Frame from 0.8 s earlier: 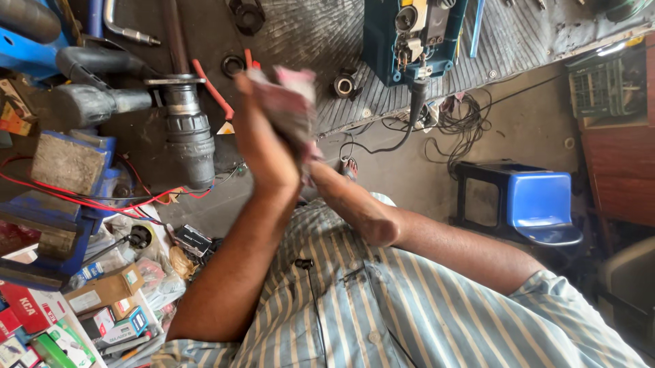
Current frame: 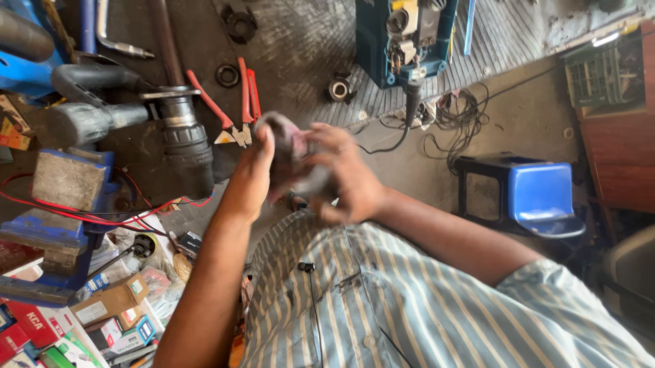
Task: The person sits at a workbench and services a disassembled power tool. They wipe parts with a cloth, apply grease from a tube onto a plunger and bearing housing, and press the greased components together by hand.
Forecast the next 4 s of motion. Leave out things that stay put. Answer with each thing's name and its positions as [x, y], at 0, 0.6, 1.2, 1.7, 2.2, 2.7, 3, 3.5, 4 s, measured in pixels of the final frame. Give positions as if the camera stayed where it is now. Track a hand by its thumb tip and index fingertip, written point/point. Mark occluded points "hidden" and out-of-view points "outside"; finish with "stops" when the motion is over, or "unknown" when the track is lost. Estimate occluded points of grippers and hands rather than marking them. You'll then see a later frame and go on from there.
dirty pink-grey cloth: [294, 155] [263, 117] [323, 152] [345, 158] [384, 165] [387, 170] [391, 170] [361, 167] [315, 174]
black round bearing housing: [340, 89] [340, 89] [357, 131] [378, 167] [420, 171] [432, 178] [432, 176] [430, 164] [365, 155]
left hand: [269, 136]/[297, 142] [271, 143]/[271, 115] [320, 178]/[334, 161] [366, 169]/[365, 143] [402, 167]/[399, 153] [407, 186]/[408, 163] [407, 176]/[406, 163] [362, 164]/[367, 149] [354, 184]/[338, 139]
right hand: [319, 195]/[310, 158] [338, 99]/[350, 76] [354, 159]/[365, 145] [382, 203]/[384, 143] [415, 196]/[423, 154] [430, 209]/[434, 161] [428, 207]/[431, 157] [423, 194]/[436, 149] [373, 190]/[380, 129]

